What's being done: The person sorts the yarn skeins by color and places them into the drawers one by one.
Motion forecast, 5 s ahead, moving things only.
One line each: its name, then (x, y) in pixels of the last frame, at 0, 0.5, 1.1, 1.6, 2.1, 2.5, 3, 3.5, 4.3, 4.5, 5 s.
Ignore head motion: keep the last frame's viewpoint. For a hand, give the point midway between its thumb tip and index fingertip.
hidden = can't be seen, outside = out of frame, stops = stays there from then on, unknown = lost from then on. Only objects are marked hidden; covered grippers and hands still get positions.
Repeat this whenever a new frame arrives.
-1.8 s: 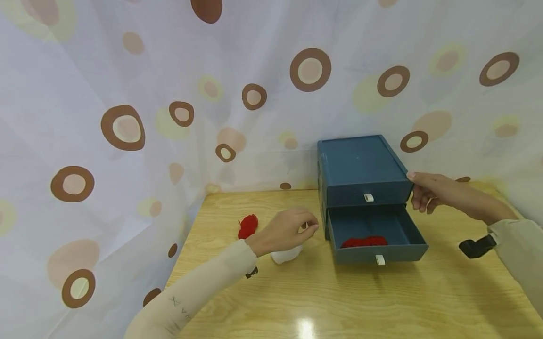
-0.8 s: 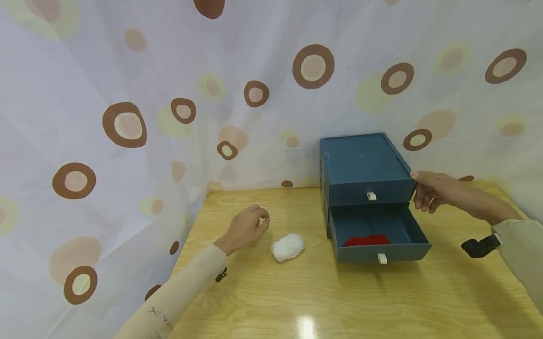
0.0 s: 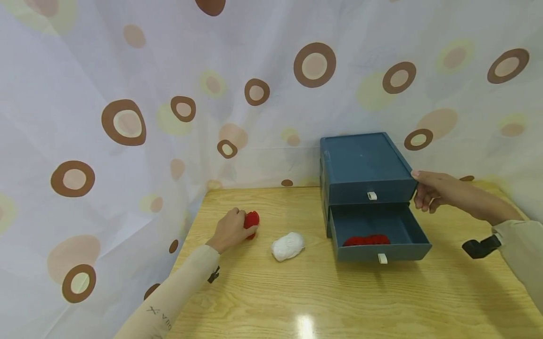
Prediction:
red yarn skein: (251, 223) (251, 222) (250, 222) (251, 218) (257, 217) (263, 217) (270, 219) (276, 221) (289, 223) (293, 224) (299, 222)
left hand: (257, 223) (254, 226) (252, 227) (255, 223) (262, 223) (266, 223) (274, 223) (281, 225) (294, 227) (297, 228) (303, 225)

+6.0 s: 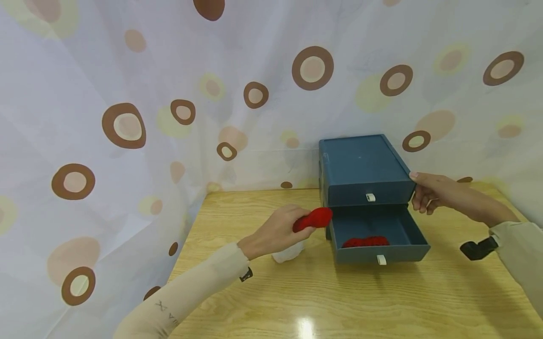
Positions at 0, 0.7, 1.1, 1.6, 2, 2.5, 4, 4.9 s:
red yarn skein: (313, 219) (329, 217) (340, 218) (353, 218) (360, 219) (367, 220) (369, 228) (363, 226)
left hand: (318, 222) (331, 221) (341, 220) (352, 219) (359, 219) (364, 221) (373, 225) (392, 265)

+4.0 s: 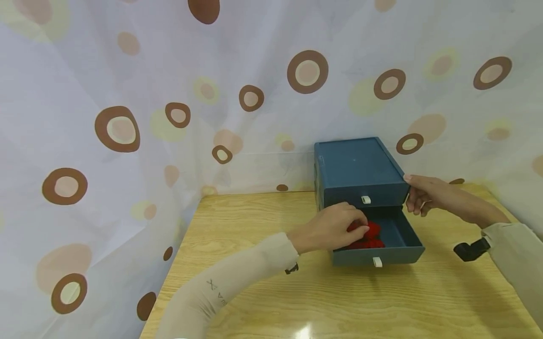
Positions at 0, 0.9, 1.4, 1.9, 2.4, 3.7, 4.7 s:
left hand: (369, 227) (388, 267) (385, 284) (383, 287) (386, 272) (383, 260) (377, 246)

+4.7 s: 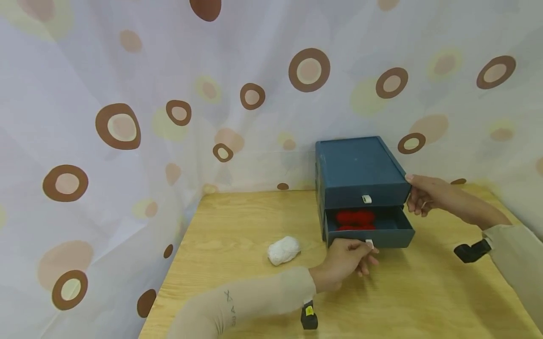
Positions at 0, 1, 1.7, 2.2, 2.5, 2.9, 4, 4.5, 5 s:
blue middle drawer with white tab: (369, 229) (366, 223) (364, 220) (363, 219) stops
left hand: (378, 246) (374, 235) (372, 229) (370, 226) (369, 224) (369, 222) (368, 235) (362, 237) (362, 243)

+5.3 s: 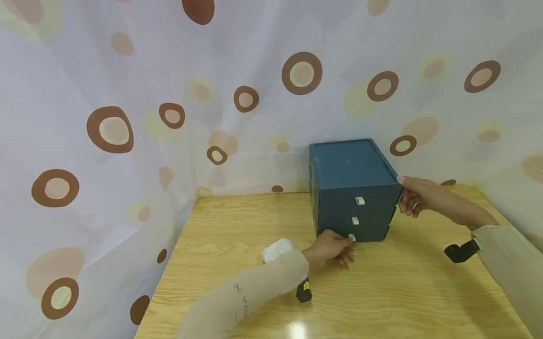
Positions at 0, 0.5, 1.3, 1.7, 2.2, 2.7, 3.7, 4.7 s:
blue bottom drawer with white tab: (354, 234) (353, 234) (355, 240) (358, 245) (361, 249) stops
left hand: (357, 242) (359, 240) (363, 249) (366, 258) (370, 269) (372, 275) (382, 276) (340, 255)

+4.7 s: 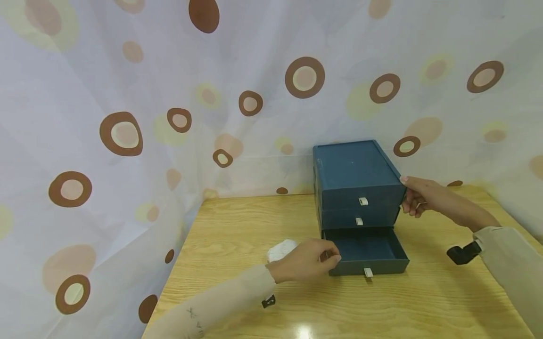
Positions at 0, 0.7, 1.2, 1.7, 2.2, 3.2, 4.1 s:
left hand: (344, 256) (318, 245) (303, 242) (294, 247) (291, 250) (292, 249) (295, 246)

